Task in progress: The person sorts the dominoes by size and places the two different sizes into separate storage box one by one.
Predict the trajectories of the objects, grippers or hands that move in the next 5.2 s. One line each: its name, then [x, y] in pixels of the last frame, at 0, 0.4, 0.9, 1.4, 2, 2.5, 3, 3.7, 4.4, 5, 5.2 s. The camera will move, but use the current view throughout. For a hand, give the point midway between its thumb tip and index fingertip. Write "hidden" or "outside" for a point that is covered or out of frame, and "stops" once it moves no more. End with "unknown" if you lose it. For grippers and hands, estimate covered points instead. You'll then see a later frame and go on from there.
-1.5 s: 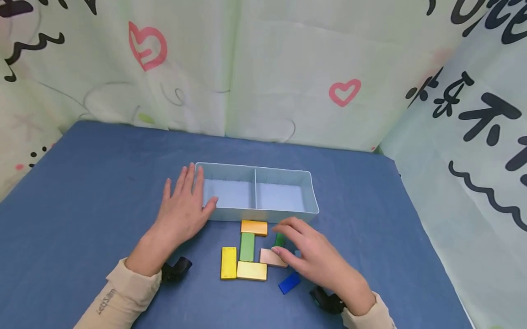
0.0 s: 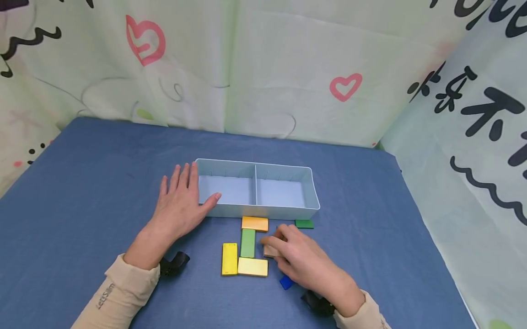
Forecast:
large pale pink domino: [273, 250] [278, 242] [289, 216] [291, 197] [283, 190] [270, 190] [263, 195] [263, 200] stops
right hand: [276, 247] [283, 239] [292, 216] [293, 196] [285, 187] [272, 187] [265, 190] [266, 194] [286, 196] [289, 207] [283, 208]

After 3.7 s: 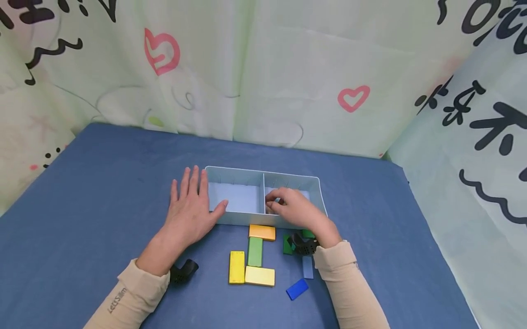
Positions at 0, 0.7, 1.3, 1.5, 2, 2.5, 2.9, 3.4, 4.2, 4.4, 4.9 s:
large orange domino: [262, 233] [262, 233] [262, 233] [262, 233] [262, 233] [261, 230] [262, 232] [263, 233] [270, 238] [269, 240] [271, 243]
right hand: [273, 202] [294, 204] [297, 215] [292, 216] [271, 239] [267, 243] [269, 241] [266, 241] [276, 240] stops

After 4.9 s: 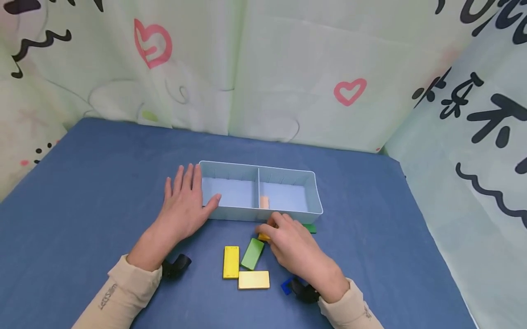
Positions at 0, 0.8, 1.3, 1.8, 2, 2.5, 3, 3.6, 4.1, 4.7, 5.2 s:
large orange domino: [266, 238] [281, 217] [287, 197] [285, 193] [284, 194] [281, 194] [279, 203] [272, 204] stops
right hand: [271, 233] [285, 214] [290, 196] [291, 193] [289, 194] [285, 192] [280, 196] [272, 200] [275, 204] [277, 201] [279, 205]

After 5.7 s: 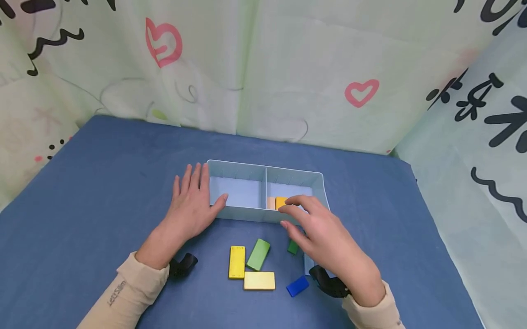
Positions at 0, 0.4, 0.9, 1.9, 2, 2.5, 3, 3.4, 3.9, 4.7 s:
large light green domino: [259, 254] [259, 254] [259, 254] [264, 246] [264, 246] [266, 244] [268, 241] [273, 235] [291, 205] [295, 195]
right hand: [287, 219] [278, 228] [267, 241] [266, 250] [267, 252] [268, 251] [270, 247] [275, 240] [292, 210] [296, 200]

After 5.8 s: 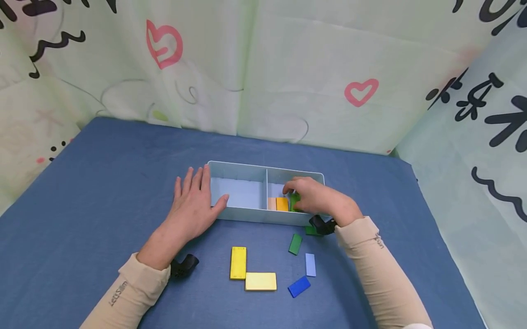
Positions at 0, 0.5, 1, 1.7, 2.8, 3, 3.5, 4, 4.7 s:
large pale yellow domino: [261, 281] [261, 281] [261, 281] [261, 281] [261, 281] [261, 281] [258, 281] [257, 281] [263, 259]
right hand: [294, 200] [288, 201] [291, 195] [308, 213] [271, 248] [263, 257] [250, 280] [253, 280] [265, 255]

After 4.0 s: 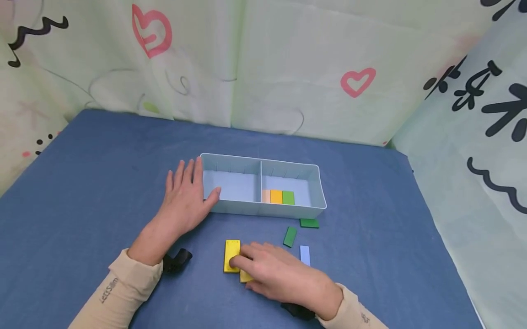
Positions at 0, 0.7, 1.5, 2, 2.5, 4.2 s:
large pale yellow domino: [251, 274] [258, 252] [264, 244] [265, 245] [268, 241] [292, 205]
right hand: [247, 274] [260, 249] [265, 248] [268, 247] [268, 245] [293, 214]

